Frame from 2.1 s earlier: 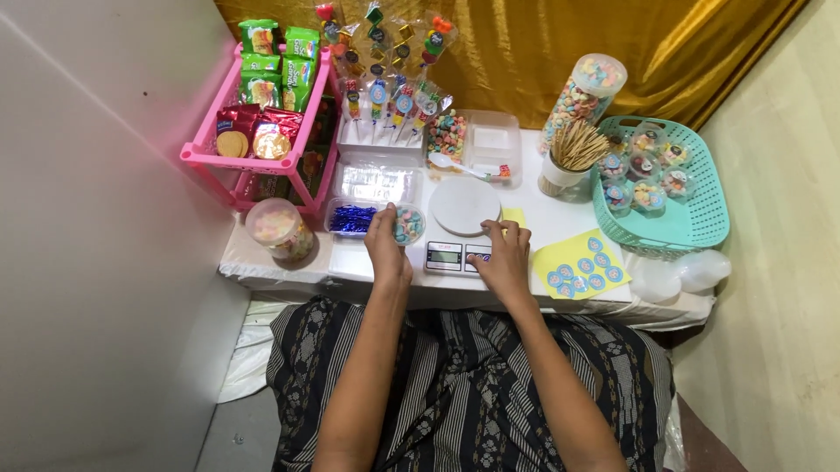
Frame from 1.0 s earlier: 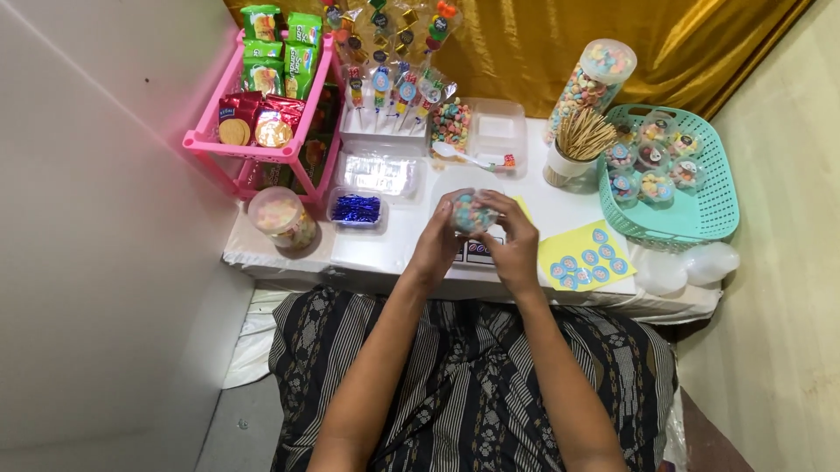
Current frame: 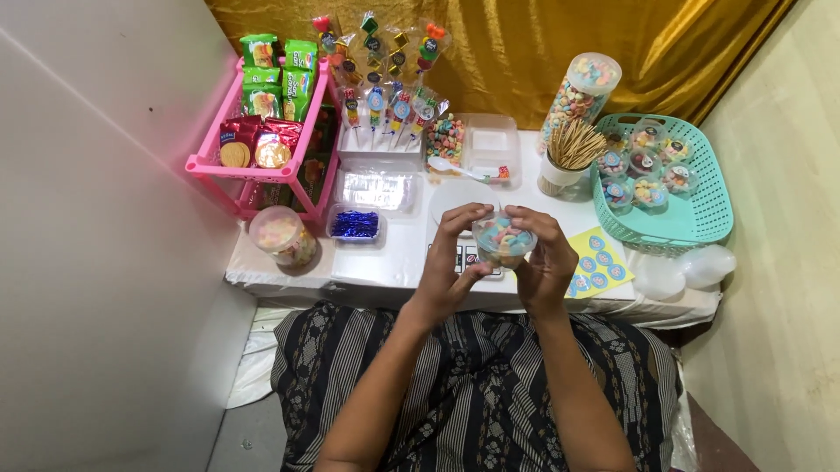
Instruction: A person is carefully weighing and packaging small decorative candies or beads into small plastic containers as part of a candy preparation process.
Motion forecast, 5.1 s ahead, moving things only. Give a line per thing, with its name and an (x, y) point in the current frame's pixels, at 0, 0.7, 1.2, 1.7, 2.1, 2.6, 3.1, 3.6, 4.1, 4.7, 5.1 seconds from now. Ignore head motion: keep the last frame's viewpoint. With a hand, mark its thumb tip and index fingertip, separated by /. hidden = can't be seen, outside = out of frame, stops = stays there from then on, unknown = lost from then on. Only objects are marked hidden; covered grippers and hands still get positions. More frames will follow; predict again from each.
small clear lidded cup of pastel candies: (503, 240) (489, 243) (473, 215) (471, 209) (471, 209) (471, 209) (469, 214) (478, 220) (462, 240) (471, 244) (476, 252)
left hand: (498, 277)/(487, 211) (473, 255)/(475, 221) (456, 234)/(455, 197) (417, 212)/(411, 188) (416, 208)/(414, 189) (423, 209)/(421, 193) (454, 224)/(450, 200) (484, 245)/(463, 192) (461, 252)/(445, 223) (464, 256)/(462, 243) (466, 262)/(464, 238)
right hand: (494, 255)/(513, 221) (479, 246)/(504, 229) (473, 232)/(483, 206) (508, 225)/(520, 190) (506, 225)/(517, 191) (500, 226)/(511, 193) (472, 238)/(479, 202) (483, 235)/(488, 206) (464, 238)/(493, 206) (474, 244)/(499, 211) (466, 274)/(490, 210)

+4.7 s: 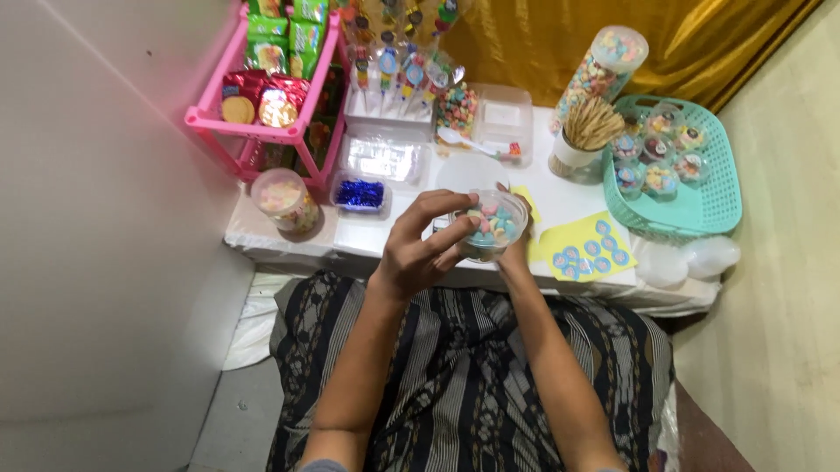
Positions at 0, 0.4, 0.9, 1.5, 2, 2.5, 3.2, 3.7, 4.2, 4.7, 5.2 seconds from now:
small clear lidded cup of pastel candies: (490, 224) (492, 233) (506, 255) (509, 267) (507, 272) (514, 280) (511, 242) (514, 215) (503, 213) (495, 218) (500, 228)
left hand: (482, 237)/(482, 223) (484, 243)/(483, 218) (507, 264)/(498, 227) (509, 276)/(503, 239) (506, 280)/(501, 243) (513, 285)/(504, 253) (514, 259)/(523, 248) (498, 231)/(507, 222) (489, 209)/(499, 185) (496, 219)/(496, 215) (505, 234)/(496, 223)
right hand: (481, 224)/(510, 191) (480, 256)/(509, 190) (499, 256)/(522, 230) (507, 269)/(528, 242) (507, 277)/(519, 246) (504, 278)/(529, 245) (517, 249)/(530, 244) (511, 228)/(553, 179) (518, 214)/(512, 180) (513, 228)/(493, 202) (536, 235)/(510, 217)

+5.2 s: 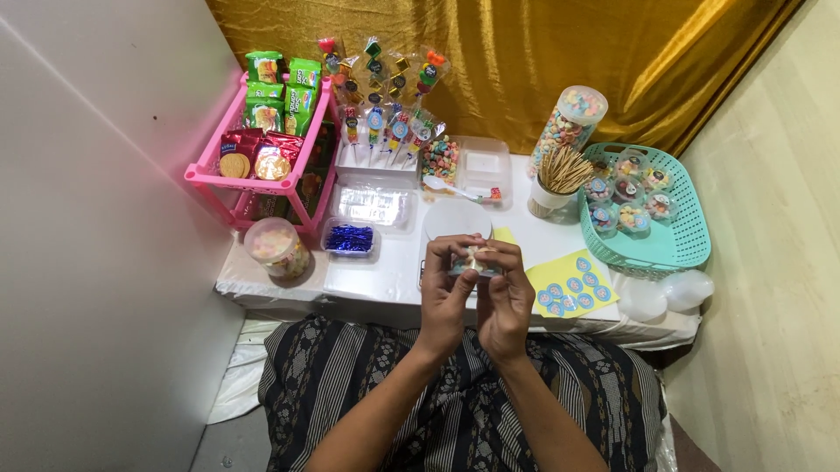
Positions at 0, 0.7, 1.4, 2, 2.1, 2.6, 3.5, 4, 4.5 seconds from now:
small clear lidded cup of pastel candies: (475, 262) (490, 262) (485, 251) (474, 238) (477, 239) (473, 249) (457, 218) stops
left hand: (479, 267)/(471, 258) (487, 272)/(492, 253) (463, 243)/(466, 240) (458, 243)/(455, 257) (458, 243)/(456, 255) (457, 267)/(454, 243) (416, 246)/(416, 224) (421, 248)/(422, 229) (443, 255)/(432, 217)
right hand: (508, 268)/(484, 252) (530, 262)/(498, 255) (495, 250)/(501, 210) (485, 251)/(482, 222) (472, 258)/(480, 223) (467, 260)/(479, 232) (506, 242)/(510, 220) (491, 249)/(500, 222) (457, 266)/(467, 224)

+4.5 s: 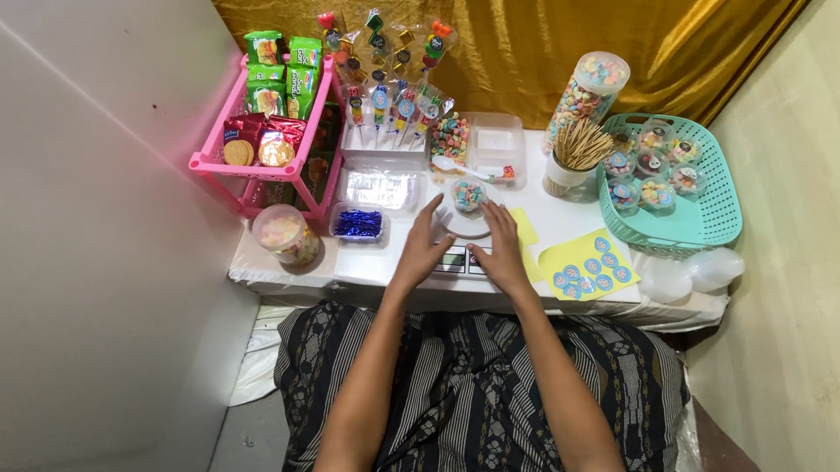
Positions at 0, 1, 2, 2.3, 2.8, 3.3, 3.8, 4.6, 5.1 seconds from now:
small clear lidded cup of pastel candies: (469, 197) hidden (452, 220) (451, 218) (456, 217) (458, 218) stops
round blue sticker: (560, 279) (560, 279) (560, 279) (560, 279) (559, 281) (573, 270) (549, 243) (521, 233) (530, 230)
left hand: (454, 236)/(443, 197) (489, 274)/(501, 256) (459, 238)/(439, 212) (458, 237)/(438, 211) (464, 233)/(441, 211) (464, 233)/(444, 213) (467, 238)/(448, 214) (465, 240)/(451, 216) (459, 236)/(449, 215)
right hand: (469, 247)/(479, 203) (494, 311)/(507, 265) (572, 275)/(569, 261) (562, 287)/(564, 269) (558, 289)/(565, 280) (568, 275)/(570, 275) (553, 247)/(550, 238) (526, 235)/(533, 230) (535, 232)/(544, 228)

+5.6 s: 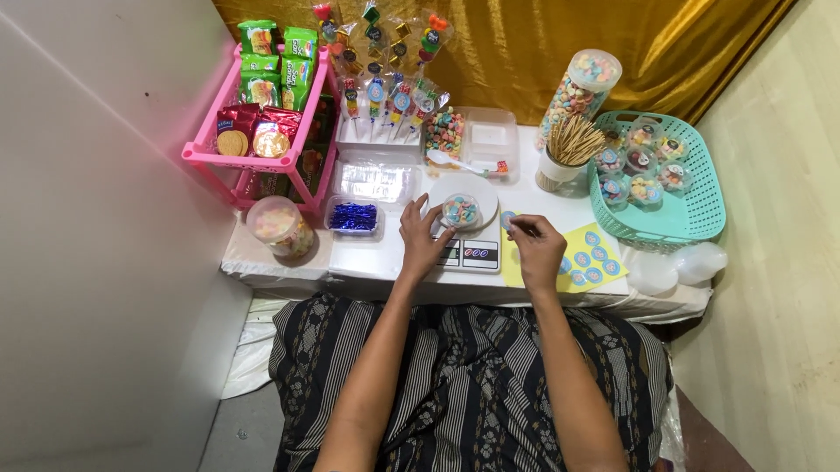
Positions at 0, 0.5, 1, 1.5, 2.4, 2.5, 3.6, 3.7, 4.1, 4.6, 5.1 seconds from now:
round blue sticker: (509, 220) (468, 207) stops
left hand: (455, 229)/(448, 207) (457, 229)/(450, 209) (458, 229)/(450, 208) (463, 237)/(464, 205) (457, 230)/(457, 216) (458, 230)/(457, 217) (462, 235)/(465, 210) stops
right hand: (511, 226)/(511, 218) (478, 226)/(472, 209) (473, 230)/(467, 207) (472, 231)/(466, 208) (476, 229)/(467, 211) (477, 228)/(467, 211) (485, 223)/(466, 212) (485, 224)/(467, 212) (483, 229)/(470, 209) stops

